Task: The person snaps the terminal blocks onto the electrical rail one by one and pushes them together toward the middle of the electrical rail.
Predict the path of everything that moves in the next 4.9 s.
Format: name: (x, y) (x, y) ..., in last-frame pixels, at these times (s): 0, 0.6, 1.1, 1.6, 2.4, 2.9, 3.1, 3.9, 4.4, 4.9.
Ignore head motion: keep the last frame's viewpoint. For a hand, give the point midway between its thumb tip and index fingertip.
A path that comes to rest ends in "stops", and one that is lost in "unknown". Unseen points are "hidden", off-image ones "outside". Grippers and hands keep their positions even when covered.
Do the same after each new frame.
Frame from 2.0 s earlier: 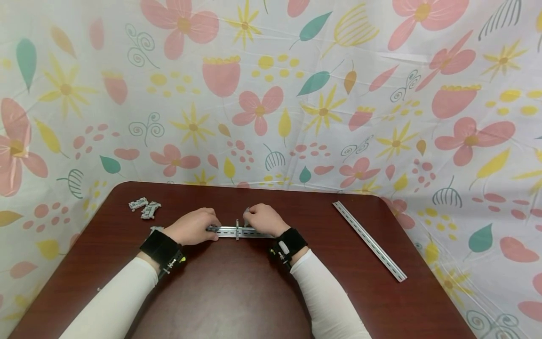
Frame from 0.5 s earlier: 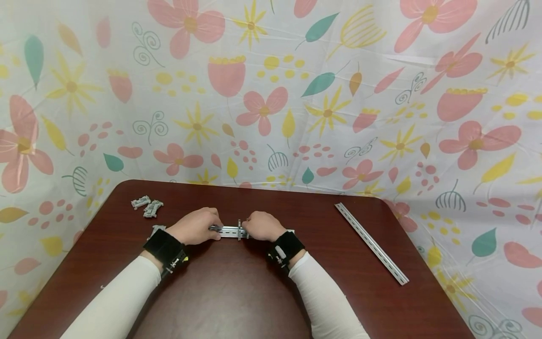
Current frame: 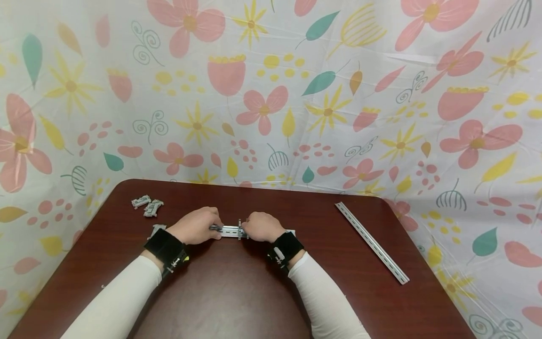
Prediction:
left hand: (229, 235) (229, 235) (229, 235) (229, 235) (229, 235) (228, 234) (228, 234) (207, 221) (182, 221) (174, 232)

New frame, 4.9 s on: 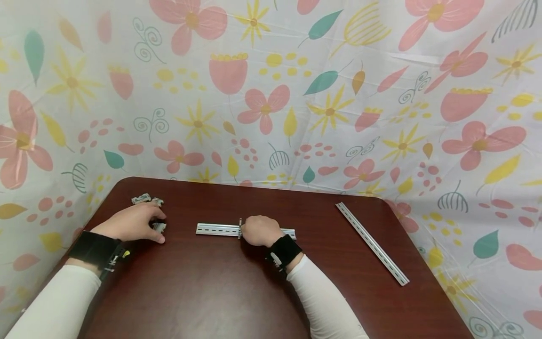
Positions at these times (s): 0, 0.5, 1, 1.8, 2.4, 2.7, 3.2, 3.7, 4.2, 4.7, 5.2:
gray terminal block: (158, 228) (159, 230) (159, 230) (171, 224) (188, 217) (197, 215) (215, 211) (228, 212) (234, 214) stops
left hand: (173, 231) (168, 234) (167, 235) (182, 228) (199, 220) (207, 218) (225, 214) (238, 216) (243, 219) stops
right hand: (254, 235) (254, 235) (254, 235) (255, 234) (257, 231) (257, 230) (254, 222) (249, 219) stops

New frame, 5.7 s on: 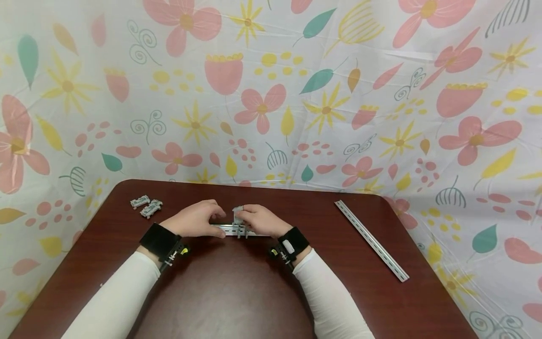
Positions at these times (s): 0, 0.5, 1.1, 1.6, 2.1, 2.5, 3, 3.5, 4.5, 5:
gray terminal block: (238, 215) (242, 213) (249, 211) (254, 210) (257, 214) (257, 220) (256, 224) (254, 227) (251, 229) (251, 230)
right hand: (250, 218) (255, 215) (261, 213) (267, 212) (269, 213) (267, 218) (266, 223) (266, 225) (262, 231) (263, 231)

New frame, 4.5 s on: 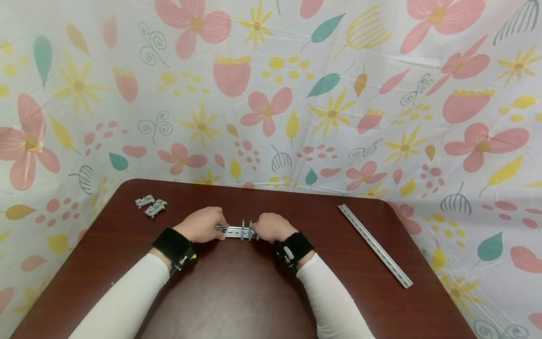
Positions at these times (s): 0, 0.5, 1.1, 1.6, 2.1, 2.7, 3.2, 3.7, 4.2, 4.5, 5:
left hand: (234, 234) (234, 235) (235, 235) (234, 234) (242, 233) (246, 238) (248, 239) (245, 240) (246, 239) (246, 240) (231, 239)

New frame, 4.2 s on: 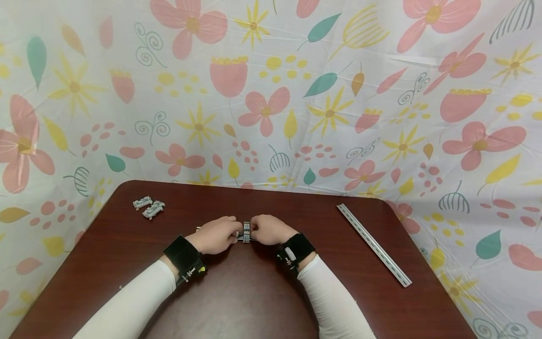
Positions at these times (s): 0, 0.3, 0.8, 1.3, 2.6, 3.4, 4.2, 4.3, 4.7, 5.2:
slotted metal rail with terminal blocks: (246, 235) (246, 235) (246, 235) (246, 236) (245, 234) (245, 215) (246, 203) stops
gray terminal block: (245, 232) (245, 232) (245, 232) (245, 232) (244, 231) (243, 213) (244, 200) stops
gray terminal block: (246, 232) (247, 232) (247, 232) (247, 232) (246, 231) (245, 213) (246, 200) stops
gray terminal block: (249, 232) (249, 232) (248, 232) (248, 232) (248, 231) (247, 213) (249, 200) stops
left hand: (244, 239) (245, 240) (229, 240) (205, 236) (209, 234) (211, 214) (215, 198) (215, 198) (215, 196) (220, 187)
right hand: (260, 236) (261, 235) (269, 233) (291, 233) (296, 237) (292, 218) (291, 206) (291, 205) (291, 204) (296, 205)

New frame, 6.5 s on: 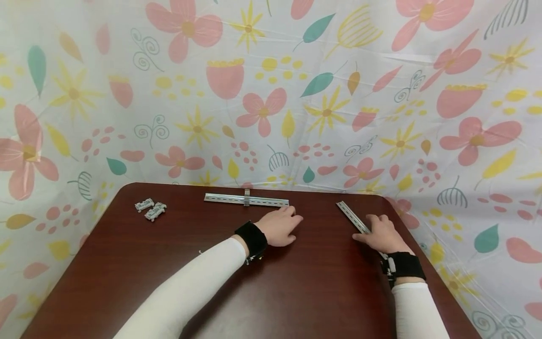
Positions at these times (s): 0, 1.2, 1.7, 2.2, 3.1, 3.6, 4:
bare slotted metal rail: (370, 237) (371, 239) (370, 238) (359, 231) (333, 234) (311, 235) (294, 236)
left hand: (307, 228) (330, 249) (329, 247) (330, 231) (317, 226) (299, 229) (281, 233)
right hand: (370, 227) (381, 242) (380, 242) (371, 237) (345, 236) (328, 241) (315, 243)

